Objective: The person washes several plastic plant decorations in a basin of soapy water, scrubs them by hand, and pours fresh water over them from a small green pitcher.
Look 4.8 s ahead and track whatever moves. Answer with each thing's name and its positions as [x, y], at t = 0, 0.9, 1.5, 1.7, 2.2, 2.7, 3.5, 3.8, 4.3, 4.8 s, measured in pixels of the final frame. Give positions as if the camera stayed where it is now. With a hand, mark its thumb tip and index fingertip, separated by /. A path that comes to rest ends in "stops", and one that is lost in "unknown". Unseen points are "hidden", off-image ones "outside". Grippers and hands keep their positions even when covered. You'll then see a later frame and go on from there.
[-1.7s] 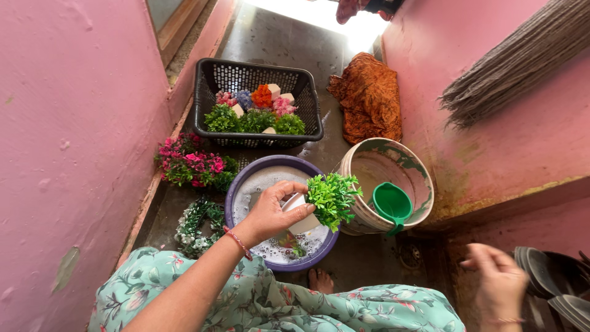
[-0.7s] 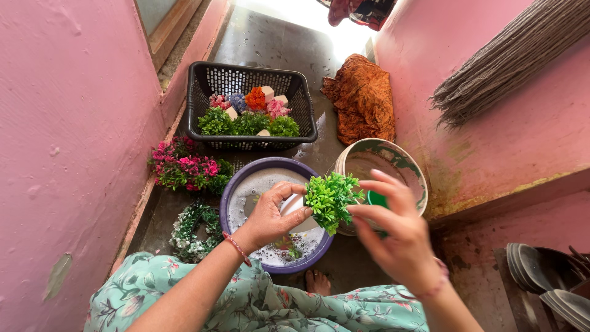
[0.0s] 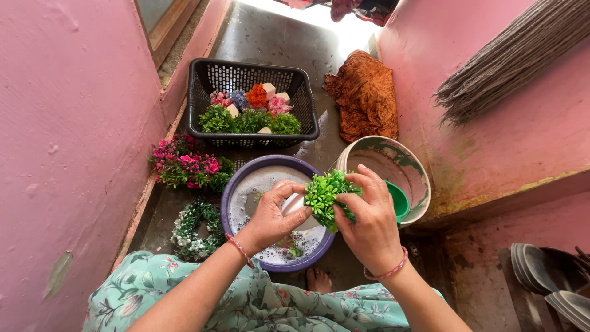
right hand: [336, 208]/[338, 198] [345, 217]/[348, 211] [330, 221]/[326, 203] [328, 213]/[329, 194] [329, 212]/[330, 195] [330, 208]/[330, 193] [332, 209]/[337, 203] [333, 209]/[335, 199] [330, 206]/[333, 199] [330, 202]/[334, 201]

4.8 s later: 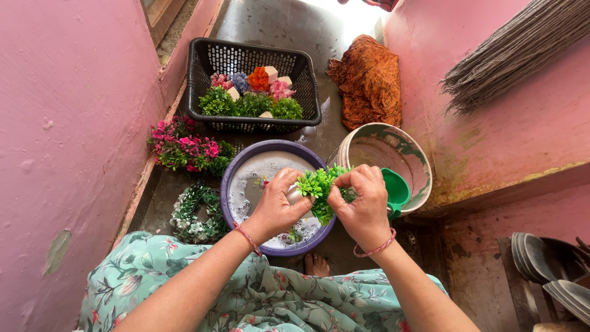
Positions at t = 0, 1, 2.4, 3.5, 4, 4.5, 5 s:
green plastic plant in white pot: [319, 192] [320, 193] [312, 181] [305, 180] [306, 181] [308, 183] [313, 186]
left hand: [311, 201]/[308, 184] [308, 199]/[306, 184] [301, 187]/[297, 174] [295, 185]/[294, 173] [296, 186]/[296, 176] [297, 187]/[295, 175] [299, 190]/[304, 175]
right hand: [334, 188]/[339, 187] [356, 208]/[356, 208] [439, 253]/[442, 241] [459, 235]/[445, 241] [405, 264]/[442, 255] [482, 216]/[435, 189] [426, 219]/[401, 177]

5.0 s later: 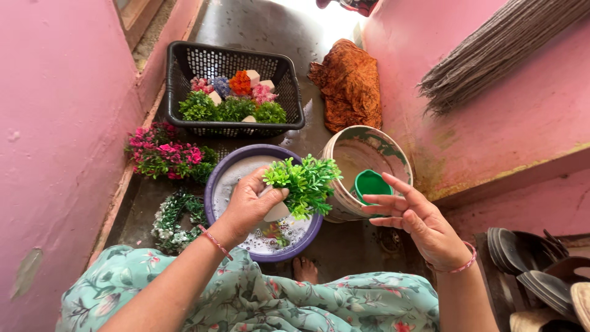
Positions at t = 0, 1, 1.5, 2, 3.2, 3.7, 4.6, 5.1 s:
green plastic plant in white pot: [298, 187] [304, 269] [304, 276] [303, 271] [313, 274] [306, 272] [302, 276] [296, 266]
left hand: [284, 192]/[288, 177] [285, 258]/[326, 229] [286, 268]/[336, 231] [285, 263]/[331, 224] [290, 264]/[336, 229] [288, 267]/[333, 224] [285, 270]/[331, 244] [278, 259]/[325, 236]
right hand: [408, 215]/[383, 175] [363, 205]/[318, 191] [336, 211]/[306, 195] [365, 207]/[340, 181] [337, 216]/[332, 182] [400, 191]/[392, 178] [363, 222]/[364, 218] [418, 256]/[433, 236]

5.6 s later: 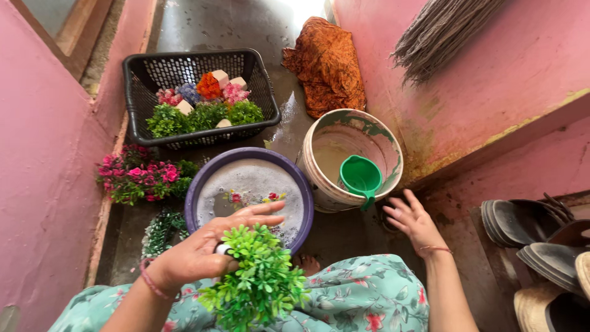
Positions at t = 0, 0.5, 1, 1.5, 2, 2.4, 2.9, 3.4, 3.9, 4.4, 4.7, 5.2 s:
green plastic plant in white pot: [252, 275] [237, 259] [232, 226] [231, 212] [228, 182] [207, 182] [162, 215] [136, 233] [116, 254] [89, 258] [42, 269] [35, 260]
left hand: [231, 272]/[279, 229] [223, 255]/[260, 214] [216, 222]/[245, 186] [213, 212]/[234, 179] [210, 197]/[220, 176] [200, 208]/[197, 178] [172, 241]/[167, 214] [149, 256]/[131, 219] [124, 264]/[81, 236] [109, 276]/[76, 246] [104, 273]/[95, 250] [105, 265]/[95, 244]
right hand: [398, 213]/[407, 193] [367, 170]/[361, 166] [342, 186]/[342, 184] [377, 148]/[358, 153] [320, 189]/[316, 160] [235, 219]/[228, 180] [193, 230]/[175, 186] [181, 234]/[159, 195] [164, 230]/[150, 214] [54, 301]/[7, 286] [36, 304]/[3, 298] [25, 301]/outside

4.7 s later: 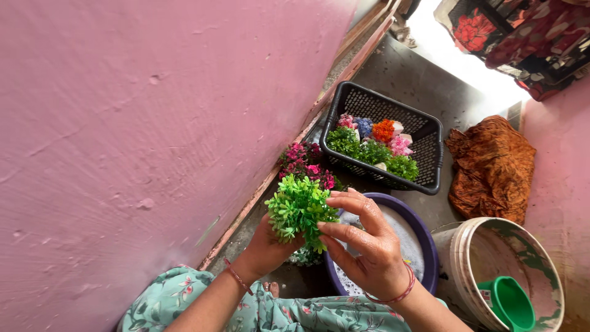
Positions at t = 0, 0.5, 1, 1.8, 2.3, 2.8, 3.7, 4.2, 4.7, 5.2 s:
green plastic plant in white pot: [301, 212] [297, 203] [296, 200] [303, 196] [302, 195] [304, 192] [301, 191] [298, 192] [302, 193] [304, 191]
left hand: [306, 236]/[308, 216] [308, 231]/[309, 211] [303, 225]/[300, 201] [300, 213]/[284, 181] [295, 209]/[281, 177] [301, 211]/[280, 183] [292, 218]/[279, 182] stops
right hand: [323, 240]/[321, 225] [313, 232]/[313, 220] [312, 228]/[315, 219] [336, 193]/[332, 183] [338, 190]/[334, 183] [335, 193]/[334, 186] [315, 206]/[312, 196] [318, 205]/[314, 197] [331, 198]/[330, 191] [376, 162]/[377, 159]

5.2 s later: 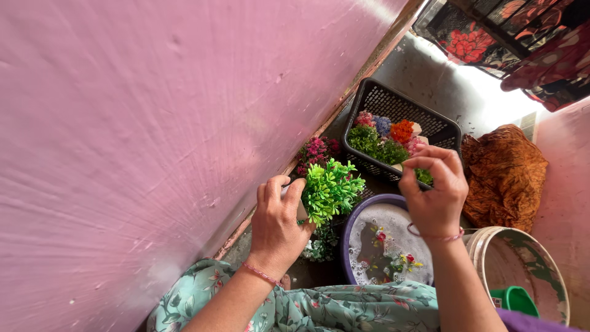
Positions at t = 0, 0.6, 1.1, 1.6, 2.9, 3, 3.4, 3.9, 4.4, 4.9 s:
green plastic plant in white pot: [327, 192] [328, 196] [329, 200] [333, 209] [467, 244] [467, 253] [469, 272] [464, 267] [477, 253] [488, 271]
left hand: [311, 220]/[303, 182] [314, 224]/[305, 186] [314, 229]/[305, 189] [323, 232]/[310, 195] [467, 273]/[469, 240] [466, 279]/[468, 242] [454, 277]/[470, 246] [433, 265]/[464, 241] [474, 276]/[466, 244] [494, 306]/[477, 268]
right hand: [408, 167]/[410, 164] [462, 169]/[465, 168] [547, 244]/[549, 248] outside outside [558, 329]/[569, 315] [507, 313]/[497, 300] [475, 300]/[472, 301] [522, 279]/[535, 262] [500, 317]/[526, 281]

